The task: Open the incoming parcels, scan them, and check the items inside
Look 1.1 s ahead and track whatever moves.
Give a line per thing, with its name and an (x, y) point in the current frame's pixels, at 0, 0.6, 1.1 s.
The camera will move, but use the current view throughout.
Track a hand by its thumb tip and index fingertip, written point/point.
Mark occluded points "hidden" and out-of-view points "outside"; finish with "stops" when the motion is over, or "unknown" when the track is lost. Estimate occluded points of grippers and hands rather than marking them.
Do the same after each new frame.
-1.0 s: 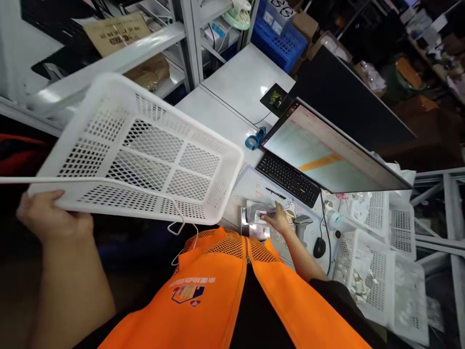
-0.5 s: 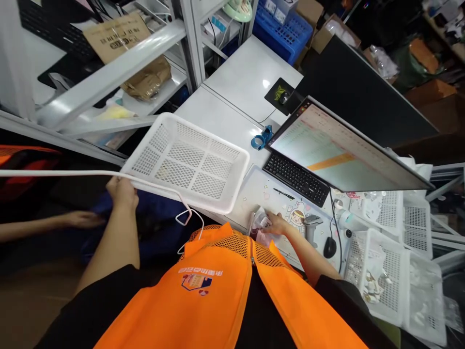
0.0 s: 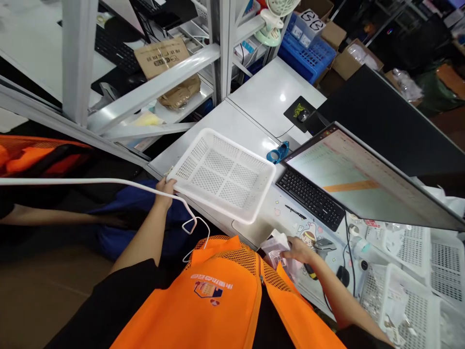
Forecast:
white perforated plastic basket: (222, 174) (225, 178) (230, 149)
bunch of small bagged items: (276, 248) (214, 170) (220, 142)
left hand: (177, 181)/(176, 177) (201, 192)/(200, 193) (209, 159)/(210, 161)
right hand: (283, 255)/(285, 246) (222, 168)/(224, 168) (278, 201)/(275, 199)

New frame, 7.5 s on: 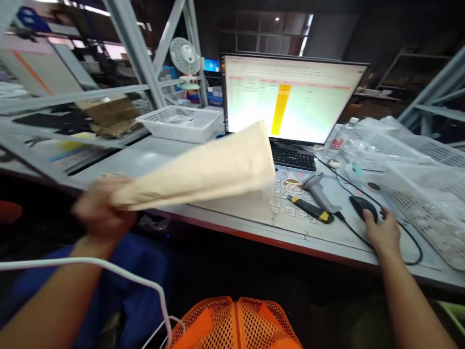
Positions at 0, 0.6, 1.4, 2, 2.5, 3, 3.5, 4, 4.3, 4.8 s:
tan padded envelope: (207, 170) (226, 193) (227, 198) (227, 198) (227, 198) (227, 198) (227, 198) (227, 198) (229, 197) (236, 177)
grey barcode scanner: (318, 190) (316, 185) (258, 166) (232, 165) (291, 171) (318, 176) (325, 188) stops
black and yellow utility knife: (311, 209) (311, 209) (311, 209) (311, 209) (311, 209) (311, 209) (311, 209) (311, 209) (300, 204) (304, 168)
left hand: (161, 189)/(163, 190) (259, 209)/(257, 191) (262, 215)/(258, 194) (263, 215)/(258, 194) (257, 213)/(256, 195) (223, 198)/(219, 183) (220, 197)/(215, 182) (223, 215)/(224, 192) (214, 223)/(227, 217) (238, 154)/(229, 157)
right hand: (365, 211)/(381, 208) (314, 196)/(322, 191) (259, 174)/(274, 180) (236, 175)/(253, 180) (289, 175)/(294, 178) (310, 170)/(313, 166) (282, 166)/(286, 161) (287, 183)/(288, 175) (303, 208)/(300, 200) (287, 164)/(290, 158)

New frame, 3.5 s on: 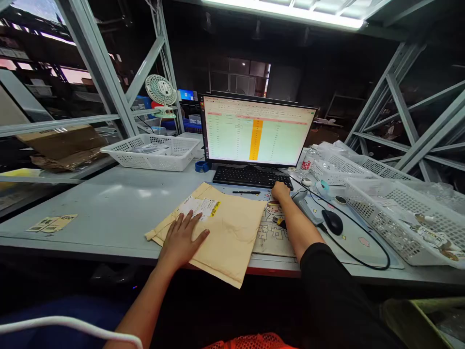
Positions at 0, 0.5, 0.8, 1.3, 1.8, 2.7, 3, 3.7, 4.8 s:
tan padded envelope: (212, 229) (212, 229) (216, 229) (224, 209) (226, 209) (196, 219) (201, 227) (201, 230) (175, 225)
black and yellow utility knife: (281, 223) (281, 223) (286, 226) (289, 197) (266, 188) (279, 222) (294, 227) stops
left hand: (205, 230)/(198, 214) (209, 252)/(208, 224) (200, 264)/(214, 253) (226, 188)/(216, 191) (218, 182)/(213, 185) (205, 183)/(201, 187) (215, 190)/(213, 199) (201, 184)/(196, 195) (142, 168)/(128, 170)
right hand: (265, 191)/(268, 185) (271, 206)/(271, 199) (289, 230)/(285, 221) (272, 194)/(272, 186) (257, 185)/(268, 185) (273, 221)/(276, 215) (230, 212)/(219, 193) (212, 215)/(211, 220) (217, 269)/(218, 275)

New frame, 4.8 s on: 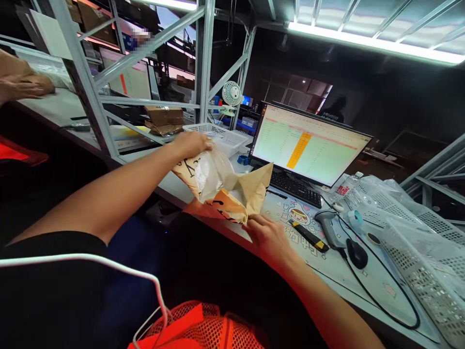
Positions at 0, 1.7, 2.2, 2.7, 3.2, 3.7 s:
tan padded envelope: (224, 189) (326, 268) hidden hidden hidden hidden
white and tan plastic mailer bag: (213, 174) hidden hidden (244, 208) (246, 226) (246, 224)
grey barcode scanner: (328, 228) (328, 228) (328, 228) (328, 228) (326, 221) (300, 205)
right hand: (244, 230)/(243, 236) (440, 307)/(406, 319) unknown

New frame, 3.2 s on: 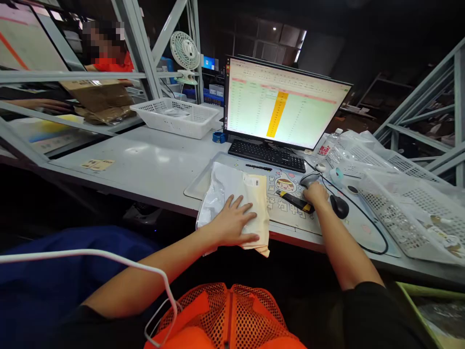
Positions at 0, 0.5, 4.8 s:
grey barcode scanner: (311, 182) (284, 173) (308, 183)
left hand: (260, 235)/(258, 214) (279, 229)/(269, 202) unknown
right hand: (305, 191)/(313, 185) (284, 184)/(289, 185) (242, 206)/(241, 203)

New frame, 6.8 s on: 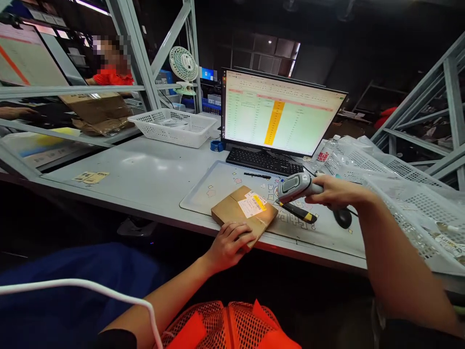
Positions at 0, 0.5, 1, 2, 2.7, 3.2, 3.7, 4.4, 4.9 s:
grey barcode scanner: (298, 187) (305, 182) (315, 191) stops
black and yellow utility knife: (298, 212) (298, 212) (298, 212) (298, 212) (292, 199) (266, 192) (272, 183) (259, 189) (258, 188)
flat brown cardboard box: (244, 215) (244, 217) (237, 199) (237, 200) (225, 185) (223, 188) (216, 184) (226, 189) (225, 188)
left hand: (246, 242)/(255, 238) (224, 235)/(231, 205) (225, 215)/(219, 197) (224, 213)/(222, 197) (202, 184)/(208, 197) (217, 187)/(205, 181) (209, 180)/(202, 164) (228, 181)/(224, 171) (228, 181)/(224, 171)
right hand: (304, 203)/(303, 197) (304, 190)/(308, 188) (292, 165)/(293, 160) (269, 166)/(273, 155) (287, 188)/(282, 183) (257, 181)/(257, 183) (262, 182)/(264, 181) (251, 191)/(253, 191) (251, 193)/(253, 192)

